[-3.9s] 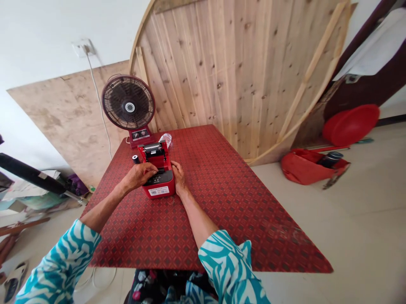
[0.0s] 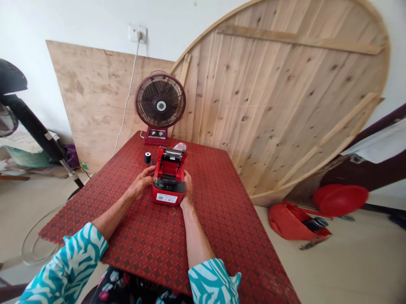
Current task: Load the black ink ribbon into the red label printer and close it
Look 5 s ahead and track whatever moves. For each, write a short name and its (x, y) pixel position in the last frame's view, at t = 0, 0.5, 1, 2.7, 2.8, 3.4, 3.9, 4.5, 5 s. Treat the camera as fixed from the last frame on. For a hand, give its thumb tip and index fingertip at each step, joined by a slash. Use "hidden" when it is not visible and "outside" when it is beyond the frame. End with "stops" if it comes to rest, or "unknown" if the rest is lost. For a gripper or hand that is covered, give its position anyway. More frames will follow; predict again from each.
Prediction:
black ink ribbon roll: (169, 177) (169, 174) (169, 174) (139, 162) stops
black ink ribbon roll: (148, 157) (148, 157) (148, 157) (145, 149) (145, 149) (171, 162) (167, 173) stops
left hand: (155, 180)/(158, 167) (168, 174)/(171, 178) (169, 177)/(173, 176) (145, 150)/(144, 149) (145, 150)/(145, 147) (171, 167)/(174, 160) (170, 175)/(171, 174) (171, 179)/(172, 180) (172, 175)/(171, 177)

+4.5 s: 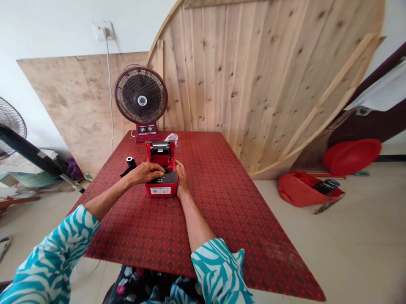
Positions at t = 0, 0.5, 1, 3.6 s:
left hand: (163, 173)/(166, 173) (164, 169)/(164, 171) (168, 165)/(166, 167) (149, 167)/(150, 165)

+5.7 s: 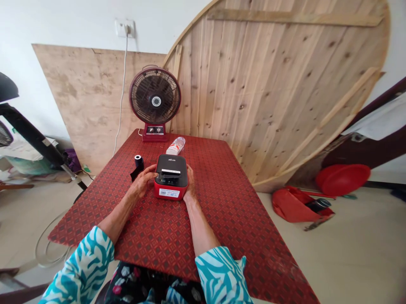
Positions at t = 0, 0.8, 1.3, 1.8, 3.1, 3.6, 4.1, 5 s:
black ink ribbon roll: (139, 162) (139, 162) (139, 162) (139, 162) (139, 162) (140, 162) (135, 157) (171, 168)
black ink ribbon roll: hidden (171, 171) (172, 168) (172, 168) (149, 156) stops
left hand: (158, 174)/(159, 165) (158, 175)/(159, 165) (172, 167)/(177, 166) (170, 173)/(174, 170) (147, 156)/(149, 153) (137, 161)/(139, 155) (135, 159)/(134, 155) (169, 172)/(172, 173)

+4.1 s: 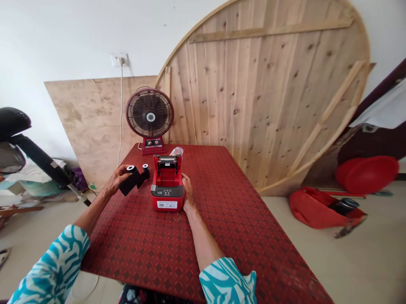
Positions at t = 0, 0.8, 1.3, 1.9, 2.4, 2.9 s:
black ink ribbon roll: (132, 172) (169, 180) (170, 184) (168, 182) stops
left hand: (133, 174)/(133, 170) (167, 184)/(170, 184) (167, 188)/(168, 185) (167, 193)/(169, 193) (167, 202)/(170, 196) (166, 203)/(169, 196)
right hand: (184, 178)/(180, 174) (183, 178)/(179, 172) (183, 178)/(180, 173) (184, 178)/(180, 173) (185, 170)/(181, 166) (182, 176)/(182, 175)

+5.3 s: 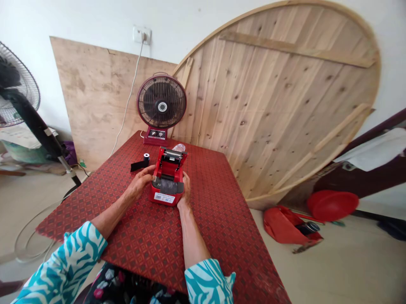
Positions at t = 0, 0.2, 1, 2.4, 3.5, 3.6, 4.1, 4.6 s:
black ink ribbon roll: (167, 177) (167, 177) (168, 173) (123, 142) hidden hidden hidden (137, 156)
black ink ribbon roll: (147, 159) (147, 159) (147, 159) (147, 159) (147, 159) (148, 158) (154, 150) (173, 169)
left hand: (155, 178)/(158, 166) (163, 174)/(167, 167) (168, 173)/(173, 174) (127, 144)/(124, 137) (142, 158)/(146, 155) (144, 158)/(146, 157) (151, 150)/(151, 147) (170, 175)/(171, 169)

